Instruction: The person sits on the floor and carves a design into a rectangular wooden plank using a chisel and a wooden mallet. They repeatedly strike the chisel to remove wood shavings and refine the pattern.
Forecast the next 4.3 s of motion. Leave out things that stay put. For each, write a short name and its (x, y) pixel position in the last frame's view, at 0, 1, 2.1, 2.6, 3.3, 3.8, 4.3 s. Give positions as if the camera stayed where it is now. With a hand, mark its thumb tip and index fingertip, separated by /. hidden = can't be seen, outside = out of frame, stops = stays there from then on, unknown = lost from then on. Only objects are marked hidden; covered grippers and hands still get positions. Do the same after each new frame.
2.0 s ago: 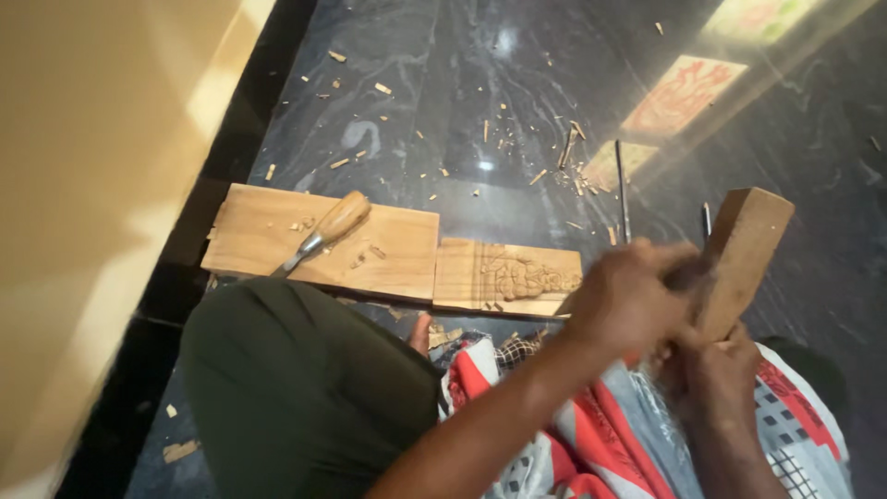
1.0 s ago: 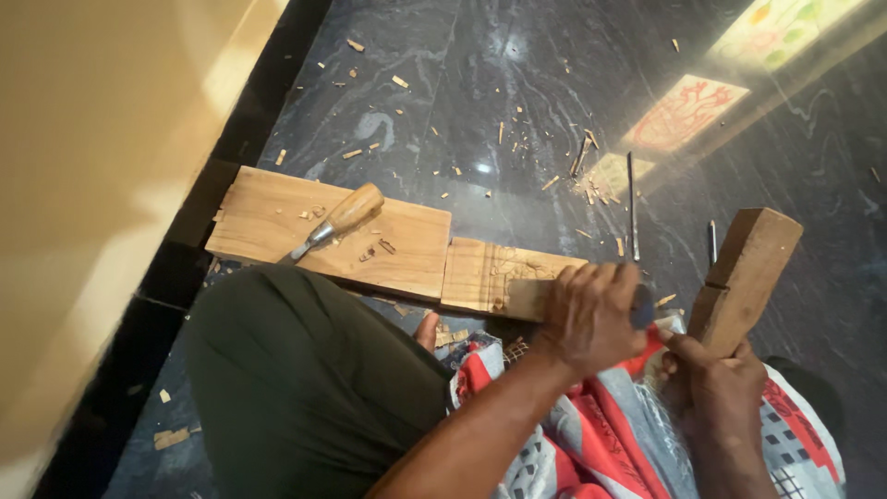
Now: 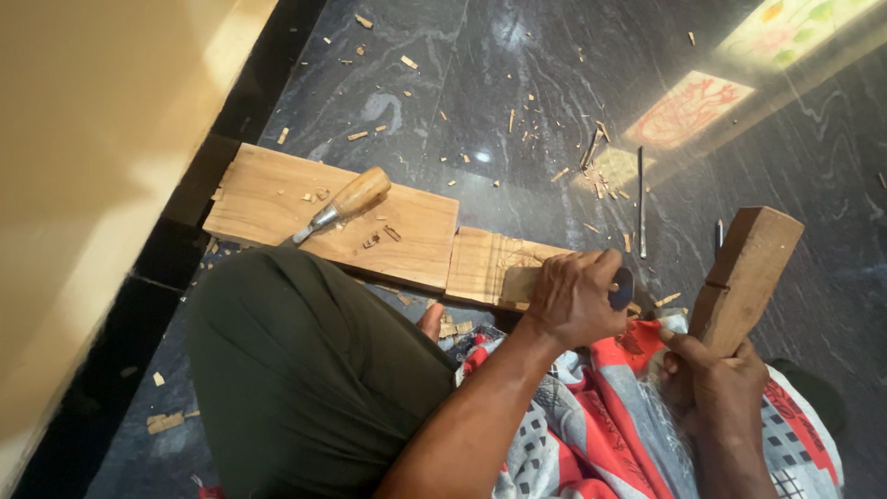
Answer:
wooden block mallet: (741, 288) (739, 289) (815, 294) (807, 285) (797, 273) (664, 272) (765, 272)
wide flat chisel with dark handle: (565, 286) (563, 285) (555, 278) (554, 280) (554, 279) (552, 280) (593, 309)
left hand: (622, 296)/(609, 277) (616, 286)/(603, 275) (601, 281)/(592, 266) (603, 279)/(594, 263) (600, 278)/(591, 266) (597, 280)/(591, 264) (656, 337)/(635, 303)
right hand: (668, 333)/(693, 329) (668, 338)/(695, 335) (712, 319)/(752, 315) (694, 317)/(743, 317) (682, 319)/(709, 321) (645, 327)/(684, 309) (679, 323)/(719, 317)

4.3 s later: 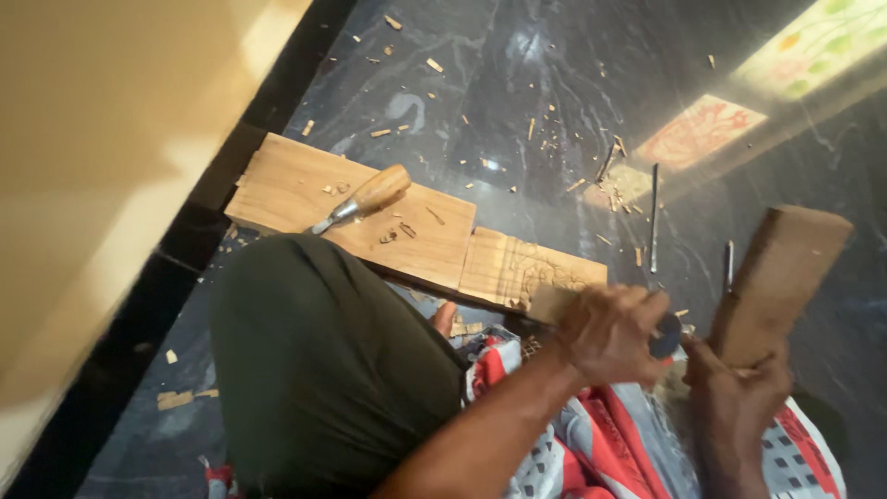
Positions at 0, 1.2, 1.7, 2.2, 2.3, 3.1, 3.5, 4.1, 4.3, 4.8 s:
wooden block mallet: (773, 291) (790, 304) (690, 303) (678, 307) (755, 299) (764, 303) (675, 289) (724, 282) (703, 287) (738, 291)
wide flat chisel with dark handle: (604, 319) (569, 299) (564, 299) (558, 298) (584, 311) (575, 290) (571, 286) (572, 284) (571, 289) (570, 264)
left hand: (666, 349)/(646, 315) (620, 305)/(608, 288) (618, 304)/(604, 287) (622, 315)/(609, 291) (644, 337)/(629, 309) (620, 293)/(606, 281) (620, 290)/(608, 274) (616, 287)/(612, 271) (618, 286)/(610, 272) (589, 259)/(581, 238)
right hand: (687, 337)/(727, 333) (690, 346)/(743, 336) (657, 355)/(694, 345) (656, 355)/(695, 345) (677, 346)/(719, 347) (684, 348)/(725, 342) (659, 343)/(698, 327) (667, 336)/(710, 322) (667, 338)/(709, 316) (671, 344)/(709, 332)

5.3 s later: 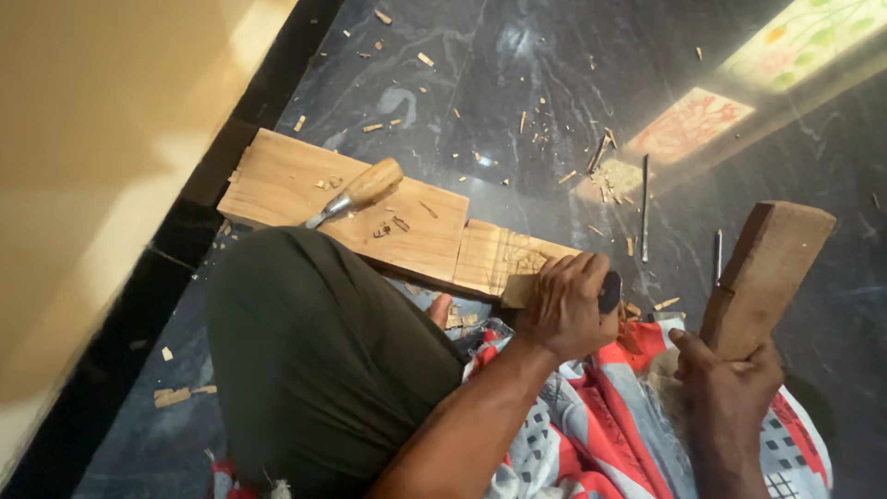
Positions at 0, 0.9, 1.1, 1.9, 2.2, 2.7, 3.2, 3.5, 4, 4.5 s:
wooden block mallet: (762, 286) (651, 273) (752, 266) (636, 263) (746, 281) (742, 282) (733, 279) (730, 280) (730, 284) (733, 288)
wide flat chisel with dark handle: (561, 291) (557, 283) (559, 282) (570, 269) (413, 141) (597, 239) (581, 239) (577, 239) stops
left hand: (611, 300)/(601, 282) (604, 285)/(598, 266) (603, 287)/(596, 263) (580, 246)/(578, 243) (435, 140)/(441, 131) (641, 246)/(641, 202) (622, 241)/(616, 223) (618, 236)/(611, 224) stops
right hand: (679, 332)/(711, 331) (655, 327)/(697, 309) (665, 318)/(708, 308) (661, 320)/(698, 288) (683, 331)/(709, 318) (675, 327)/(698, 326) (671, 327)/(697, 325) (670, 329)/(694, 325) (670, 334)/(695, 328) (670, 335)/(696, 332)

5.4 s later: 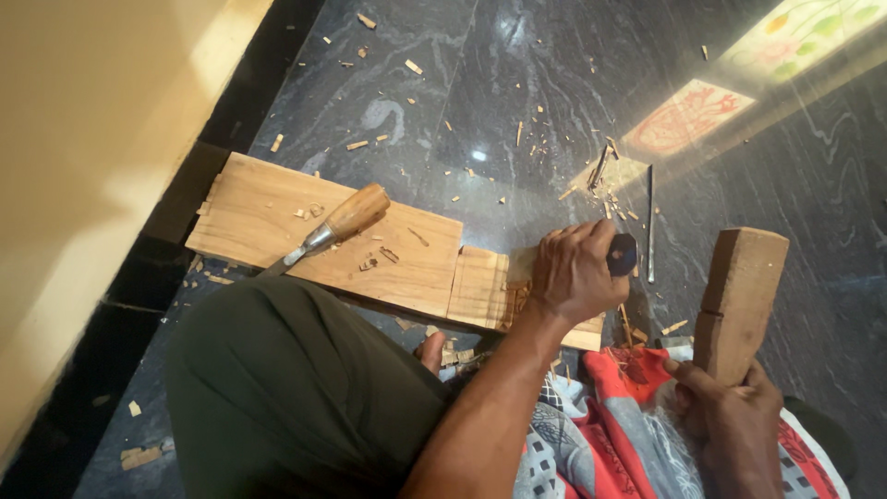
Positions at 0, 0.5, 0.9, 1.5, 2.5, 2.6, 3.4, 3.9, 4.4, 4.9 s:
wooden block mallet: (737, 310) (737, 309) (734, 311) (732, 311) (668, 240) (740, 223) (759, 220) (807, 273) (797, 266) (791, 262)
wide flat chisel with dark handle: (572, 261) (571, 257) (571, 250) (570, 254) (566, 256) (567, 255) (562, 255) (590, 263) (571, 259) (568, 255)
left hand: (620, 259)/(608, 248) (621, 254)/(607, 243) (616, 250)/(604, 228) (616, 252)/(605, 235) (611, 254)/(600, 236) (609, 253)/(601, 235) (604, 249)/(594, 233) (641, 266)/(630, 253) (618, 259)/(605, 243) (616, 249)/(604, 235)
right hand: (674, 365)/(700, 359) (671, 364)/(698, 357) (672, 368)/(698, 362) (670, 366)/(695, 359) (679, 302)/(722, 277) (691, 288)/(737, 270) (693, 282)/(735, 263) (718, 303)/(754, 309) (706, 304)/(745, 303) (699, 305)/(744, 302)

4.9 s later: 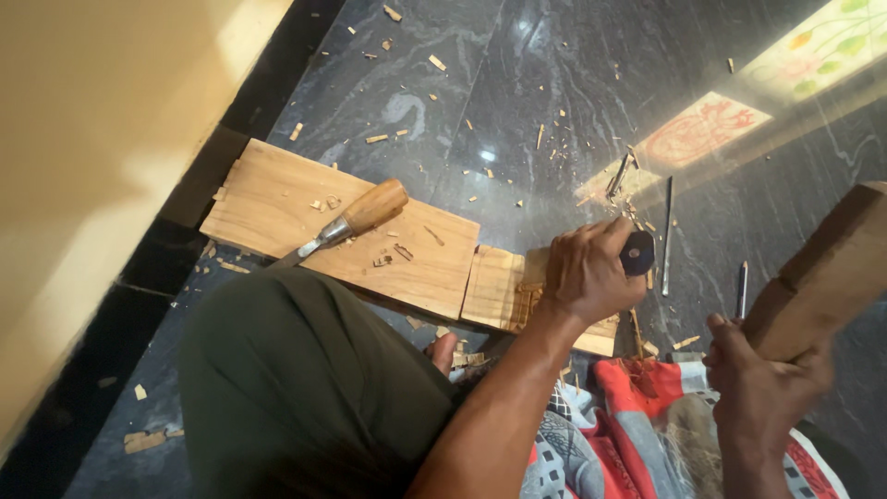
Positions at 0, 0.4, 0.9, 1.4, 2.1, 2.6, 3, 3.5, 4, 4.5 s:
wooden block mallet: (818, 281) (802, 279) (809, 278) (823, 286) (791, 249) (797, 230) (773, 235) (857, 314) (854, 309) (852, 300)
wide flat chisel with dark handle: (588, 261) (588, 256) (588, 259) (588, 259) (588, 262) (582, 260) (580, 258) (609, 266) (585, 256) (578, 238)
left hand: (638, 257)/(627, 242) (643, 253)/(630, 240) (641, 257)/(630, 243) (638, 261)/(627, 243) (636, 264)/(625, 247) (626, 252)/(618, 239) (625, 252)/(616, 238) (667, 271)/(655, 259) (634, 260)/(622, 234) (619, 228)/(614, 217)
right hand: (719, 319)/(766, 319) (710, 318)/(752, 318) (714, 315)/(758, 317) (719, 312)/(771, 314) (711, 311)/(756, 296) (726, 294)/(779, 278) (714, 297)/(752, 283) (780, 300)/(801, 311) (769, 305)/(786, 316) (777, 291)/(790, 303)

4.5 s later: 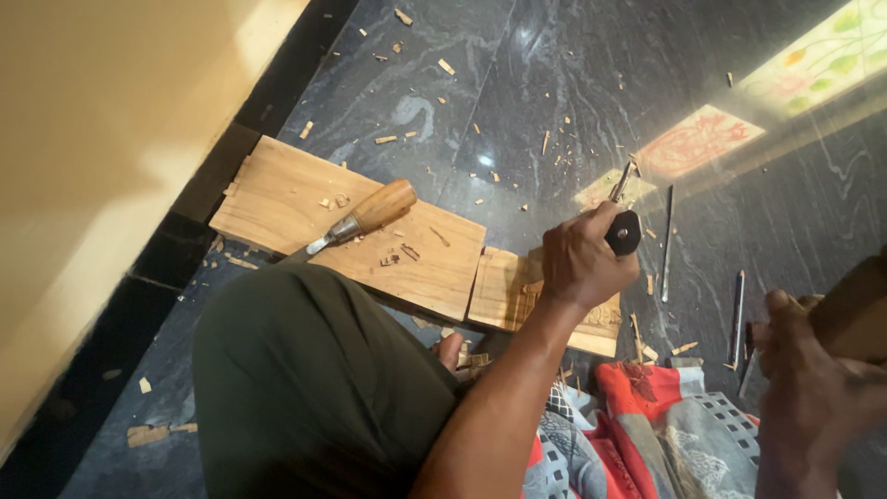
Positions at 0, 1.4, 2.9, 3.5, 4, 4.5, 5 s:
wooden block mallet: (855, 313) (695, 259) (760, 305) (719, 242) (711, 313) (720, 310) (725, 308)
wide flat chisel with dark handle: (585, 247) (580, 266) (587, 256) (582, 250) (457, 162) (468, 227) (492, 215)
left hand: (626, 237)/(621, 227) (623, 264)/(617, 245) (630, 262)/(622, 241) (624, 246)/(616, 229) (453, 117)/(441, 106) (464, 176)/(455, 175) (511, 209)/(494, 198)
right hand: (781, 302)/(794, 315) (703, 313)/(735, 305) (691, 348)/(714, 347) (693, 313)/(736, 289) (670, 348)/(672, 342) (672, 347)/(677, 334) (673, 347)/(682, 334)

